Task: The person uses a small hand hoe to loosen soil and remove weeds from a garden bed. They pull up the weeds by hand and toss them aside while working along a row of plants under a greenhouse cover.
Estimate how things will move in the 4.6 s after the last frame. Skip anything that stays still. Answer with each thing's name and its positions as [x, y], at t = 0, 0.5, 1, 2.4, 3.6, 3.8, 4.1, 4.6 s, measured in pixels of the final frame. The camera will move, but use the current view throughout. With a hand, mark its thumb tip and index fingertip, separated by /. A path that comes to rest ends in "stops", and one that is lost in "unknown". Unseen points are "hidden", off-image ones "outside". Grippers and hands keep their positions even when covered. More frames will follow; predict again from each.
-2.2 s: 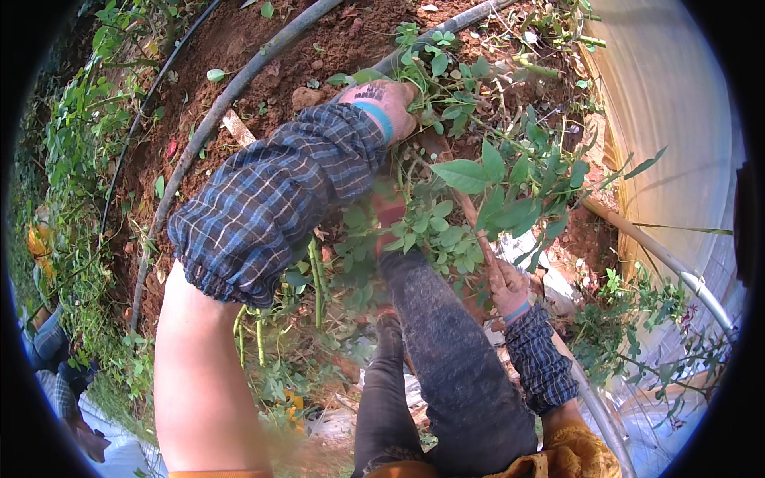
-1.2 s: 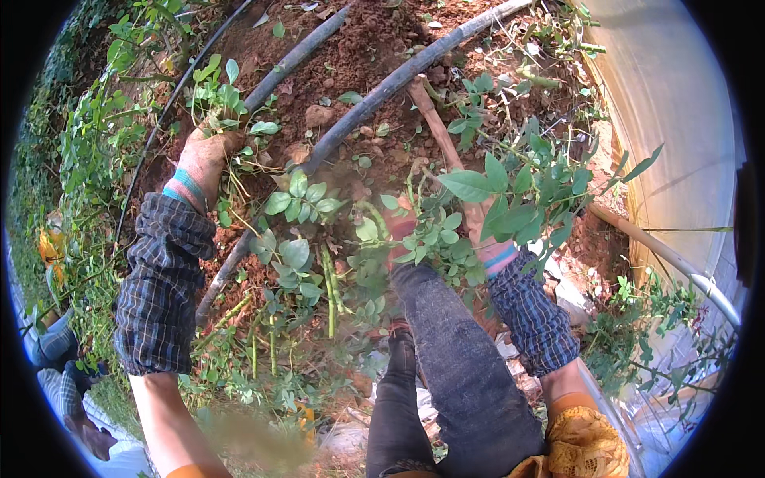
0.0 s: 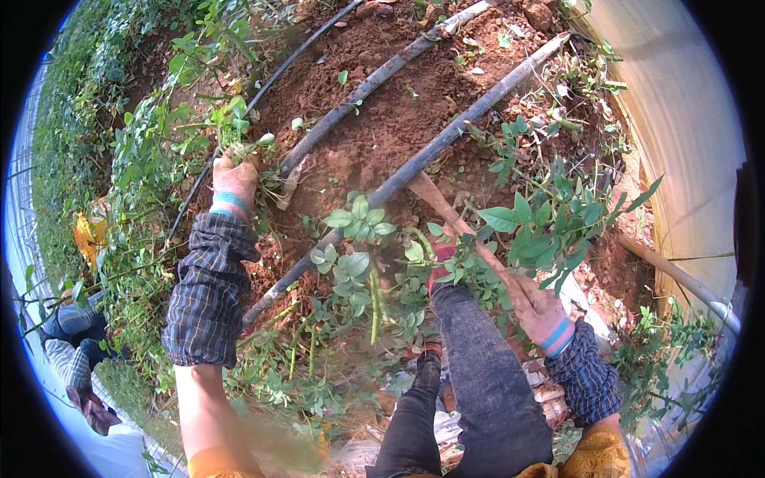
small hand hoe with wooden handle: [467, 235] [479, 225] [433, 203] [365, 127] [469, 18] [455, 16] [458, 64] [473, 2]
bunch of green weeds: [237, 131] [354, 79] [254, 203] [255, 195] [256, 195] [258, 195] [257, 195] [260, 201]
left hand: [253, 154]/[255, 145] [338, 112]/[338, 83] [260, 215]/[253, 209] [263, 202]/[255, 202] [265, 208]/[254, 203] stops
right hand: [511, 293]/[502, 285] [522, 340]/[525, 311] [478, 282]/[466, 266] [398, 192]/[394, 174] [460, 26]/[444, 39] [448, 41]/[433, 50] [454, 91]/[437, 94] [469, 17]/[459, 24]

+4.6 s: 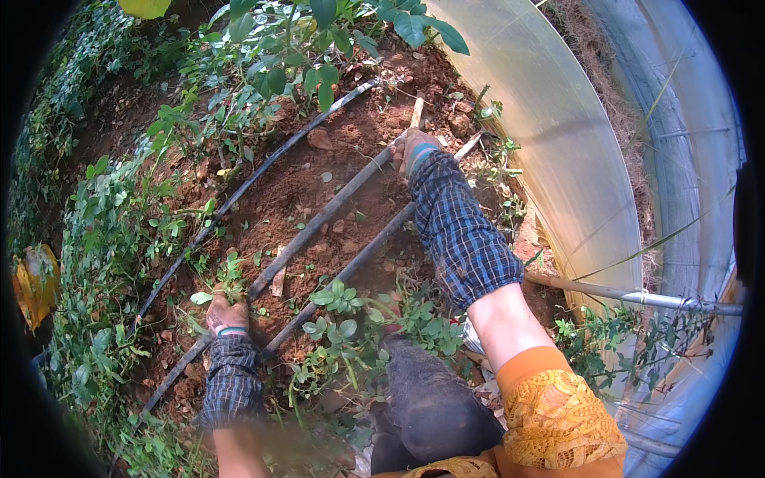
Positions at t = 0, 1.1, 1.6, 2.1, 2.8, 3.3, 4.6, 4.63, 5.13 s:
small hand hoe with wooden handle: [415, 119] [413, 223] [414, 182] [426, 153] [408, 255] [407, 189] [513, 248] [530, 240] [519, 270]
bunch of green weeds: [227, 281] [227, 272] [225, 277] [228, 281] [227, 272] [224, 277] outside outside outside
left hand: [232, 291]/[221, 286] [235, 279]/[223, 283] [231, 287]/[220, 280] [235, 291]/[224, 283] [234, 280]/[222, 273] [234, 285]/[219, 276] outside outside outside
right hand: [410, 132]/[401, 138] [403, 252]/[395, 252] [409, 192]/[396, 202] [419, 161]/[408, 173] [401, 278]/[393, 282] [403, 190]/[394, 197] [517, 297]/[521, 286] [526, 293]/[530, 281] [516, 303]/[515, 299]

